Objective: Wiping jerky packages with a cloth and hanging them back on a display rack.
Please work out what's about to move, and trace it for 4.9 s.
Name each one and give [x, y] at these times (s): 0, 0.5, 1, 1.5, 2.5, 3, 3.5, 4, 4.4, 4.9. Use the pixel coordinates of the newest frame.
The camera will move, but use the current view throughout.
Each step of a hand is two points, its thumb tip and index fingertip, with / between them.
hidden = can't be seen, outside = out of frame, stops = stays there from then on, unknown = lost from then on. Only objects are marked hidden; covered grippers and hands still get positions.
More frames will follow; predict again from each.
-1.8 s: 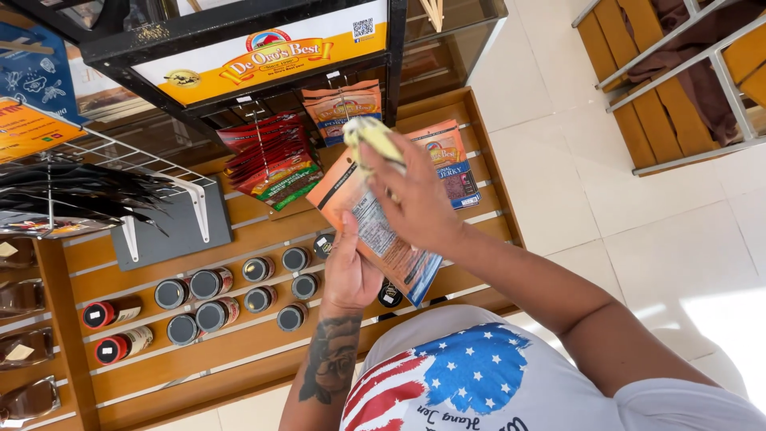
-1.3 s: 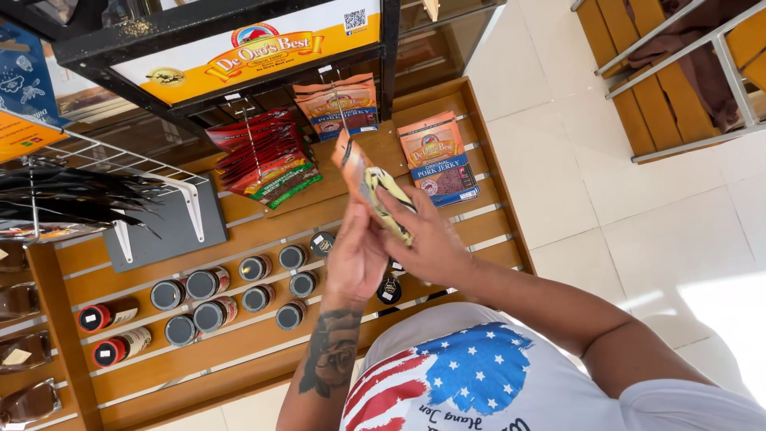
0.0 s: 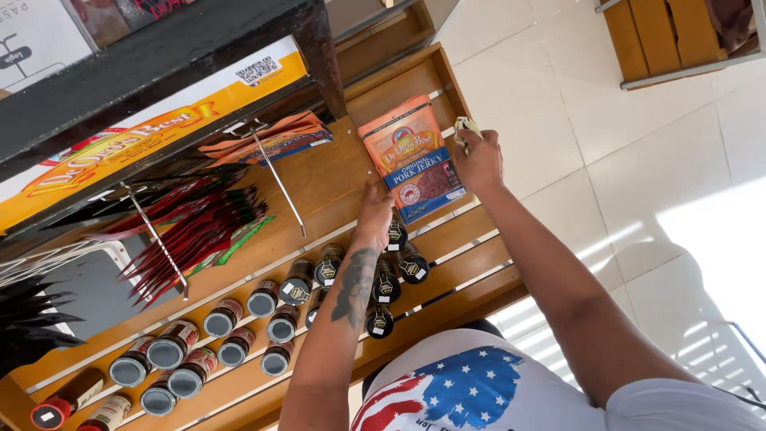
yellow cloth with black stripes: [464, 129] [357, 160] [324, 163] [321, 201] [262, 310] [219, 363] [145, 392] [232, 313] [262, 326] [254, 327]
orange and blue pork jerky package: [412, 162] [328, 292] stops
orange and blue pork jerky package: [270, 141] [270, 141] [250, 162] [263, 226] outside [275, 374] outside outside outside outside
left hand: [391, 196]/[368, 182] [304, 182]/[256, 177] [281, 174]/[232, 167] [279, 199]/[252, 193] [217, 293]/[261, 259] [290, 303]/[269, 267] [289, 327]/[259, 292] [116, 356]/[197, 286] [47, 381]/[119, 288] [116, 345]/[202, 273]
right hand: [457, 148]/[458, 135] [362, 176]/[353, 144] [324, 178]/[322, 136] [324, 202]/[317, 186] [305, 335]/[268, 306] [286, 370]/[218, 389] [227, 382]/outside [275, 339]/[221, 344] [313, 348]/[271, 358] [306, 346]/[253, 356]

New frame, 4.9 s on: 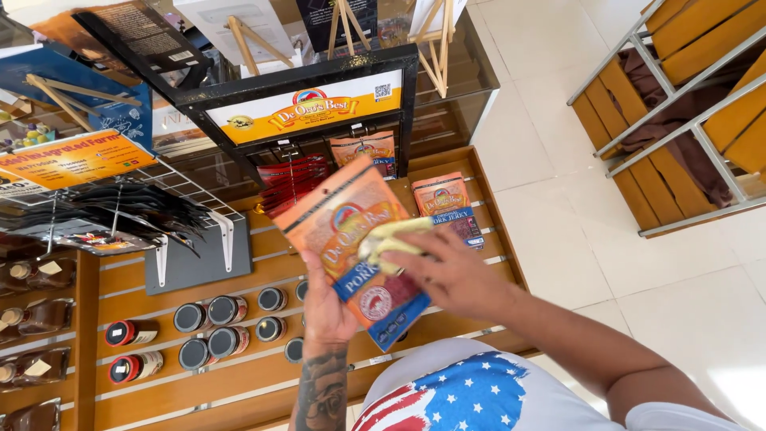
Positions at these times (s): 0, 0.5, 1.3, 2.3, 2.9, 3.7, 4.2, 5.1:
yellow cloth with black stripes: [390, 243] [352, 248] [367, 280] [364, 284] [382, 193] [394, 230] [414, 242] [459, 236]
orange and blue pork jerky package: [358, 254] [390, 257] [365, 243] [369, 241] [386, 269] [352, 249] [341, 246] [391, 245]
left hand: [299, 251]/[349, 235] [383, 275]/[387, 264] [308, 252]/[343, 233] [305, 272]/[363, 252] [390, 314]/[378, 278] [297, 259]/[335, 234] [275, 260]/[312, 232] [357, 259]/[349, 239]
right hand: [412, 272]/[385, 259] [375, 281]/[345, 256] [388, 307]/[362, 292] [367, 325]/[350, 270] [394, 223]/[381, 195] [409, 258]/[390, 236] [428, 270]/[403, 255] [428, 223]/[419, 204]

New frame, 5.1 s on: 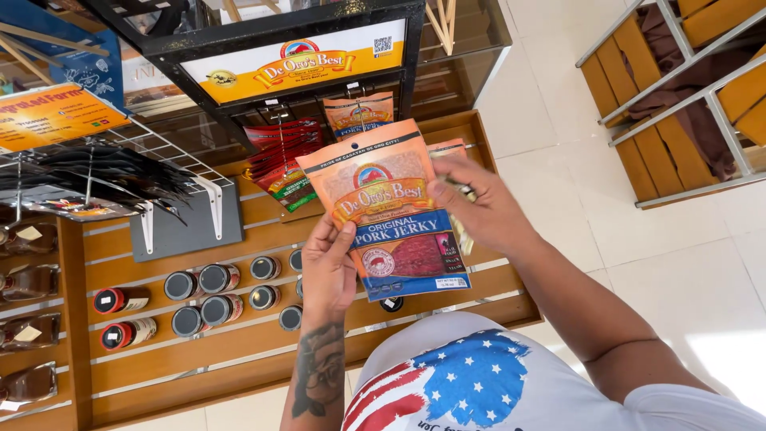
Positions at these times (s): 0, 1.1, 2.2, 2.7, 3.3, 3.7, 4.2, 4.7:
yellow cloth with black stripes: [462, 206] [408, 150] [388, 186] [419, 221] [514, 254] [520, 231] [458, 185] [399, 163]
orange and blue pork jerky package: [388, 214] [396, 217] [362, 204] [351, 195] [447, 215] [464, 197] [453, 182] [453, 182]
left hand: [351, 228]/[342, 206] [367, 232]/[355, 207] [337, 227]/[327, 206] [325, 222]/[314, 205] [417, 221]/[414, 212] [438, 209]/[431, 198] [436, 201]/[434, 195] [362, 172]/[324, 163]
right hand: [429, 191]/[420, 169] [413, 174]/[409, 143] [403, 207]/[391, 181] [437, 239]/[422, 213] [502, 238]/[489, 224] [513, 232]/[510, 216] [460, 198]/[460, 176] [406, 169]/[406, 139]

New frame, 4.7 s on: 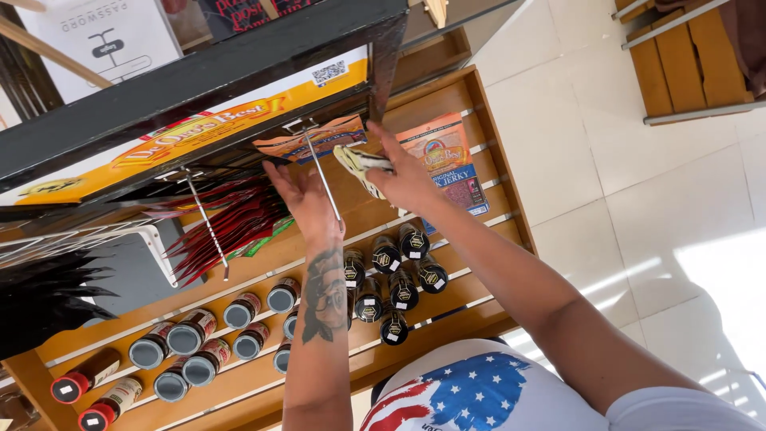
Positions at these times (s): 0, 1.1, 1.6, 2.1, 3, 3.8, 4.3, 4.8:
yellow cloth with black stripes: [361, 166] [383, 238] [362, 276] [288, 332] [370, 302] [367, 301] [428, 291] [321, 322]
orange and blue pork jerky package: [312, 140] [353, 250] [344, 292] [367, 283] [316, 286] [315, 289] [377, 367] [344, 323]
left hand: [316, 169]/[261, 163] [327, 239]/[311, 226] [302, 287]/[300, 264] [312, 295]/[310, 269] [258, 299]/[248, 266] [262, 302]/[256, 268] [330, 305]/[241, 288] [363, 347]/[328, 291]
right hand: [372, 176]/[366, 128] [392, 216]/[392, 214] [368, 311]/[366, 262] [348, 346]/[294, 367] [412, 302]/[379, 302] [406, 302]/[376, 293] [398, 331]/[397, 283] [361, 350]/[332, 319]

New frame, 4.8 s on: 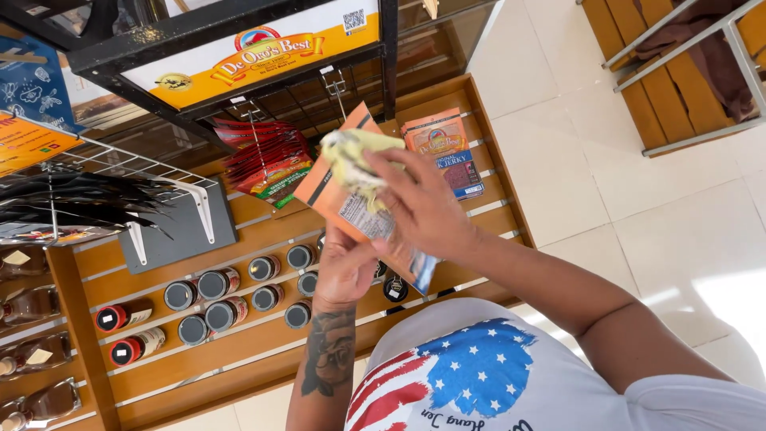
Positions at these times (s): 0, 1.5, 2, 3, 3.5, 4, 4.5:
yellow cloth with black stripes: [357, 163] [359, 146] [372, 255] [371, 205] [446, 152] [379, 175] [397, 130]
orange and blue pork jerky package: [369, 204] [365, 216] [326, 189] [342, 177] [385, 207] stops
left hand: [381, 251]/[357, 202] [326, 218]/[334, 191] [262, 214]/[292, 188] [343, 210]/[345, 174] [347, 226]/[343, 210] [358, 223]/[351, 205] [355, 221]/[347, 201]
right hand: [382, 195]/[365, 158] [380, 174]/[367, 135] [408, 266]/[372, 246] [373, 232]/[367, 183] [441, 156]/[439, 130] [393, 197]/[373, 169] [406, 158]/[391, 125]

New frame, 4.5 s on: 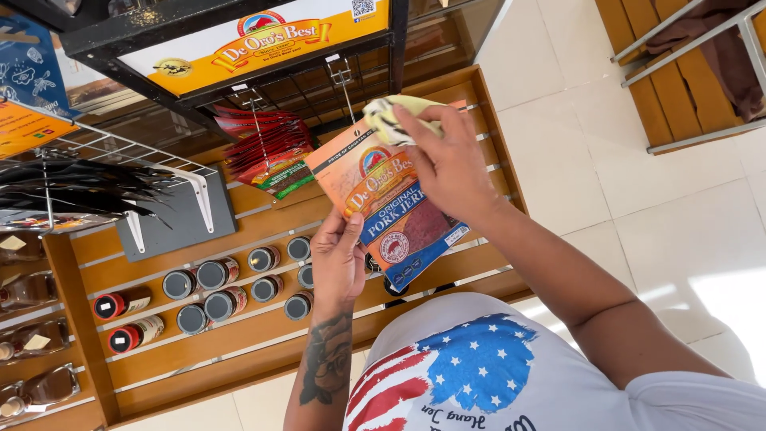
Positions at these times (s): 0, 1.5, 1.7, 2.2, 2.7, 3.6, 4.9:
yellow cloth with black stripes: [400, 119] [352, 188] [385, 123] [380, 165] [380, 224] [354, 180] [486, 133]
orange and blue pork jerky package: [389, 200] [403, 194] [394, 200] [370, 180] [347, 165] [382, 168] [462, 177]
left hand: [356, 213]/[347, 192] [368, 222]/[360, 205] [361, 214]/[354, 191] [347, 203]/[338, 181] [316, 198]/[304, 176] [334, 197]/[337, 175] [444, 191]/[435, 184]
right hand: [409, 147]/[393, 113] [371, 217]/[342, 197] [394, 155]/[378, 121] [396, 195]/[376, 163] [401, 241]/[374, 226] [383, 207]/[355, 173] [491, 156]/[491, 125]

